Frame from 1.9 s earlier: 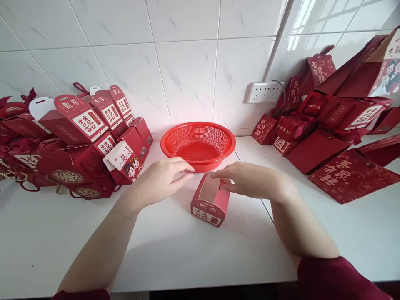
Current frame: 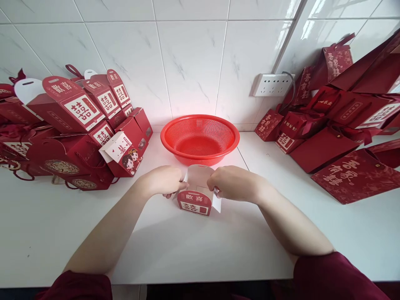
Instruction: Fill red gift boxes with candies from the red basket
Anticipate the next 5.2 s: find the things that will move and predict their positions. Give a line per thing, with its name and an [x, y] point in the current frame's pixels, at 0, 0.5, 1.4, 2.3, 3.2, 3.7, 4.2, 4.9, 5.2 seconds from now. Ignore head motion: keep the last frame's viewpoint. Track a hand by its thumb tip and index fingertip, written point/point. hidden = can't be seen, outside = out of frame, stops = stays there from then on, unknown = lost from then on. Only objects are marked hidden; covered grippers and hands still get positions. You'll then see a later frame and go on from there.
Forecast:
red gift box with white interior: [196, 193] [193, 200] [202, 201] [201, 199] [199, 200] [197, 201] [195, 204] [182, 198] [183, 198]
left hand: [187, 186]/[173, 193] [195, 177]/[184, 180] [194, 216]/[195, 214] [191, 214]/[194, 220] [199, 194]/[202, 169] [202, 187]/[201, 189] unknown
right hand: [223, 190]/[218, 196] [214, 200]/[216, 213] [208, 184]/[219, 183] [217, 186]/[223, 192] [208, 180]/[200, 175] [205, 183]/[207, 188] [196, 178]/[198, 177] [199, 204]/[206, 218] [199, 208]/[204, 221]

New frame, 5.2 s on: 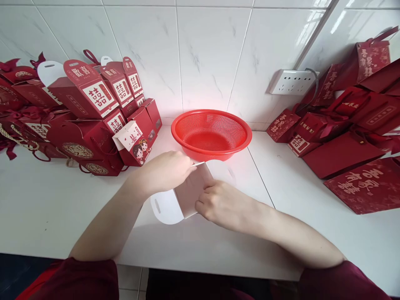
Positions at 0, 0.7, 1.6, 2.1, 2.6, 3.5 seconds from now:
red gift box with white interior: [193, 190] [201, 178] [202, 179] [203, 172] [207, 200] [200, 187]
left hand: [196, 169]/[190, 178] [185, 179]/[197, 190] [185, 179]/[193, 191] [233, 198]/[221, 195] [224, 243]/[199, 222] [190, 169]/[196, 161]
right hand: [207, 201]/[212, 214] [208, 194]/[216, 194] [193, 197]/[210, 202] [208, 162]/[205, 162] [207, 182]/[221, 187] [208, 188]/[199, 169]

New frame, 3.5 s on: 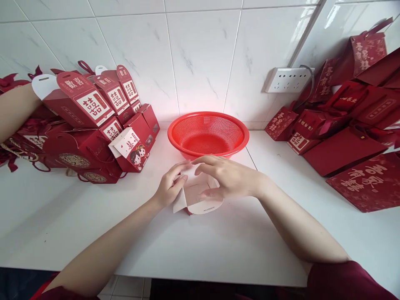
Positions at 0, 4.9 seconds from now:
right hand: [205, 194]/[196, 175] [217, 144]/[207, 143]

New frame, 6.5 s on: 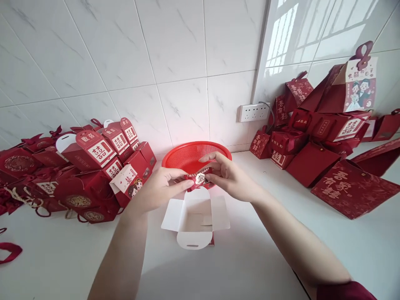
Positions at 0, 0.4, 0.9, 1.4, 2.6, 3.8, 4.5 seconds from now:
red wrapped candy: [199, 178] [201, 178] [202, 182] [195, 184] [190, 187] [190, 178] [189, 180]
left hand: [194, 182]/[194, 184] [192, 178]/[191, 186] [194, 183]/[198, 189] [187, 187]/[185, 192] [184, 190]/[189, 188] [183, 175]/[188, 174] [181, 175]/[182, 176]
right hand: [206, 175]/[204, 165] [205, 166]/[200, 187] [204, 170]/[203, 190] [201, 174]/[212, 190] [193, 179]/[184, 185] [197, 173]/[201, 176] [195, 176]/[197, 176]

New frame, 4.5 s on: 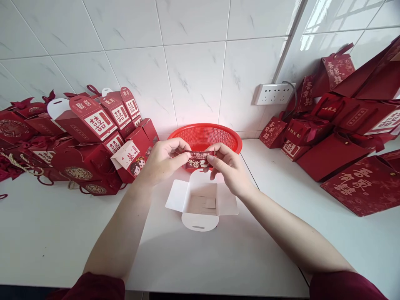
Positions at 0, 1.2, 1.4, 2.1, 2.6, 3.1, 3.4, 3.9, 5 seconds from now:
red wrapped candy: [198, 161] [200, 169] [201, 169] [199, 171] [197, 173] [199, 174] [195, 167] [195, 164] [191, 170]
left hand: [189, 154]/[190, 156] [196, 163]/[197, 164] [198, 162]/[197, 163] [197, 162]/[196, 165] [197, 164]/[196, 167] [198, 160]/[196, 165] [194, 155]/[191, 160] [188, 150]/[195, 150] [191, 162]/[188, 166]
right hand: [206, 156]/[207, 157] [202, 165]/[204, 166] [203, 164]/[205, 166] [205, 162]/[207, 166] [204, 164]/[206, 168] [206, 158]/[206, 167] [206, 154]/[187, 171] [198, 177]/[194, 168] [201, 162]/[202, 160]

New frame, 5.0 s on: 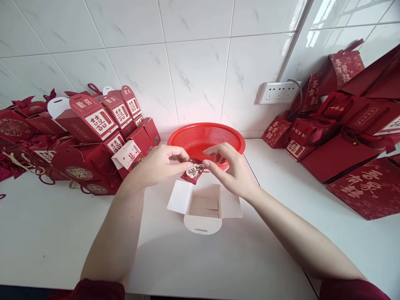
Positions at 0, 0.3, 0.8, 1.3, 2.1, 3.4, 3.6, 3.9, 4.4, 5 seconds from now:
red wrapped candy: [193, 171] [194, 163] [201, 154] [203, 158] [200, 164] [204, 161] [205, 159] [211, 158] [214, 162] [205, 174]
left hand: [194, 163]/[190, 167] [195, 151]/[195, 159] [194, 156]/[190, 164] [195, 160]/[194, 160] [192, 164]/[187, 167] [196, 159]/[193, 165] [197, 156]/[195, 163] [208, 166]/[208, 164] [207, 172]/[205, 174] [206, 165]/[203, 168]
right hand: [204, 163]/[205, 161] [204, 161]/[209, 165] [211, 151]/[214, 162] [212, 154]/[216, 160] [209, 157]/[211, 162] [204, 171]/[204, 156] [214, 154]/[212, 154] [220, 148]/[220, 155] [223, 147]/[228, 164] [208, 162]/[217, 173]

